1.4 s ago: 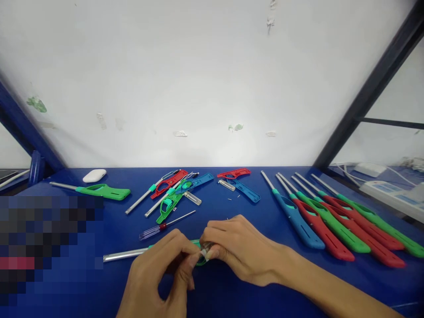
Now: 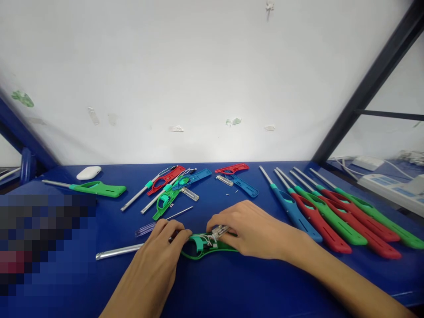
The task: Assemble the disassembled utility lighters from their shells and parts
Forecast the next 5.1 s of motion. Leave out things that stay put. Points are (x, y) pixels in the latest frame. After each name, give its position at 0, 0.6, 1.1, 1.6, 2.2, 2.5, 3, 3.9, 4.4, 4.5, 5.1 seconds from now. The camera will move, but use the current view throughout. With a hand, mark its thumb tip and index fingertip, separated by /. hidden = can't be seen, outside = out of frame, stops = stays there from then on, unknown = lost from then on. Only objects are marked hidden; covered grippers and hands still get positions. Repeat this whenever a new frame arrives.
clear fuel tank: (220, 231) (218, 234) (218, 231) (217, 233) (218, 221) (214, 227) (213, 229) (214, 229) stops
left hand: (169, 239)/(193, 238) (175, 236)/(192, 242) (180, 231)/(186, 240) (181, 234)/(190, 231) (185, 232)/(193, 230) (187, 235)/(192, 238) (185, 235)/(195, 233) (186, 240)/(202, 229) (188, 238)/(198, 236) stops
right hand: (220, 234)/(212, 238) (220, 233)/(212, 237) (220, 231)/(214, 235) (220, 231)/(211, 232) (207, 228)/(207, 226) (209, 229)/(210, 236) (206, 232)/(217, 239) (210, 230)/(221, 239) (217, 234)/(225, 239) stops

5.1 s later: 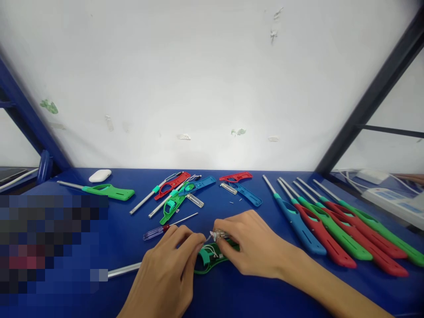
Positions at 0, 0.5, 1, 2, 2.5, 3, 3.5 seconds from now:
clear fuel tank: (222, 235) (220, 240) (217, 243) (215, 247) stops
left hand: (194, 242)/(206, 244) (201, 244)/(207, 250) (197, 247)/(206, 254) (199, 247)/(208, 251) (198, 243)/(207, 247) (197, 248)/(208, 255) (198, 246)/(207, 250)
right hand: (223, 238)/(230, 244) (222, 246)/(230, 251) (217, 243)/(221, 249) stops

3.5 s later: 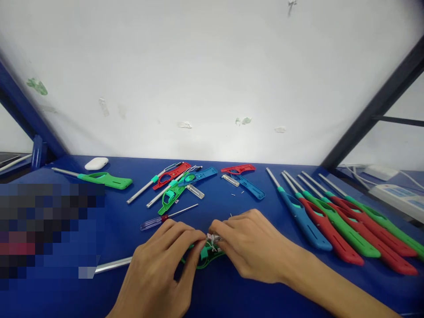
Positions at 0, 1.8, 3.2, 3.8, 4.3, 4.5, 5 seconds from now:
clear fuel tank: (215, 239) (218, 228) (225, 235) (224, 237) (224, 239) (224, 240) (230, 237)
right hand: (218, 238)/(220, 243) (219, 230)/(220, 236) (229, 235)/(216, 235) (228, 234)/(220, 240) (233, 231)/(221, 245) (232, 232)/(220, 244) (232, 260)/(223, 233)

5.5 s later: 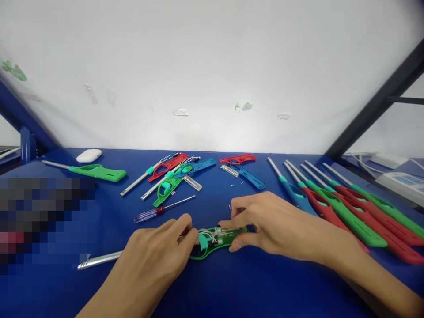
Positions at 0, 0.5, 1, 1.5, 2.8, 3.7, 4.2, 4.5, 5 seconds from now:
open green lighter body with metal nozzle: (203, 242) (206, 242) (201, 247) (200, 251) stops
left hand: (175, 232)/(188, 244) (175, 240)/(196, 243) (165, 250)/(194, 253) (175, 235)/(191, 250) (149, 241)/(169, 247) (152, 246)/(177, 250) (156, 251)/(179, 246) unknown
right hand: (230, 252)/(226, 240) (233, 249)/(224, 234) (220, 260)/(205, 240) (218, 264)/(203, 251) (218, 258)/(202, 249) stops

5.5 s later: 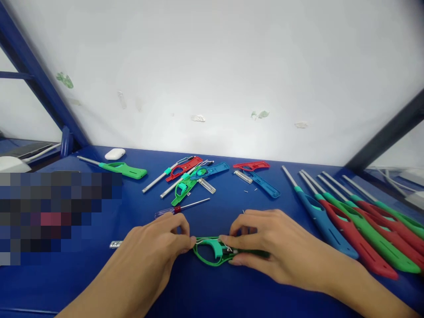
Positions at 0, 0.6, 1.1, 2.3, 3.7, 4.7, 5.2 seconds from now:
blue lighter shell half: (264, 185) (264, 185) (264, 185) (264, 185) (259, 184) (277, 209) (260, 195)
left hand: (173, 238)/(193, 259) (181, 239)/(197, 245) (186, 236)/(198, 255) (179, 236)/(197, 246) (176, 219)/(185, 223) (137, 203)/(140, 215) (158, 230)/(167, 221)
right hand: (232, 262)/(218, 249) (232, 258)/(220, 248) (233, 259)/(220, 248) (239, 228)/(220, 215) (265, 188)/(256, 182) (274, 202)/(261, 193) (262, 194)/(254, 194)

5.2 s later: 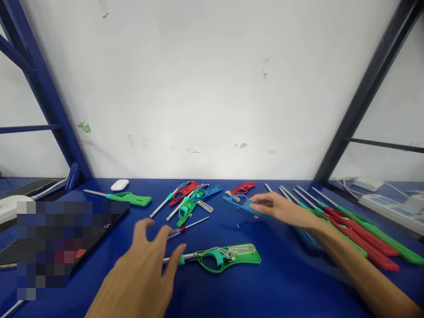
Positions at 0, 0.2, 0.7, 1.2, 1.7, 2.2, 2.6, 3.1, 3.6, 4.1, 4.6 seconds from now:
blue lighter shell half: (246, 206) (245, 217) (243, 214) (241, 211) stops
green lighter shell half: (189, 208) (189, 208) (189, 208) (188, 205) (211, 197) (226, 232) (224, 237) (225, 247) (226, 256) stops
teal trigger piece: (184, 209) (184, 209) (184, 209) (183, 211) (206, 236) stops
right hand: (250, 206)/(245, 208) (248, 215)/(243, 209) (207, 208)/(198, 203) (192, 204)/(191, 205) (211, 187)/(208, 189) (224, 211)/(214, 225) (227, 252)/(220, 235) (229, 261)/(223, 245) (231, 270)/(228, 252) (231, 268)/(231, 256) (231, 263)/(229, 255)

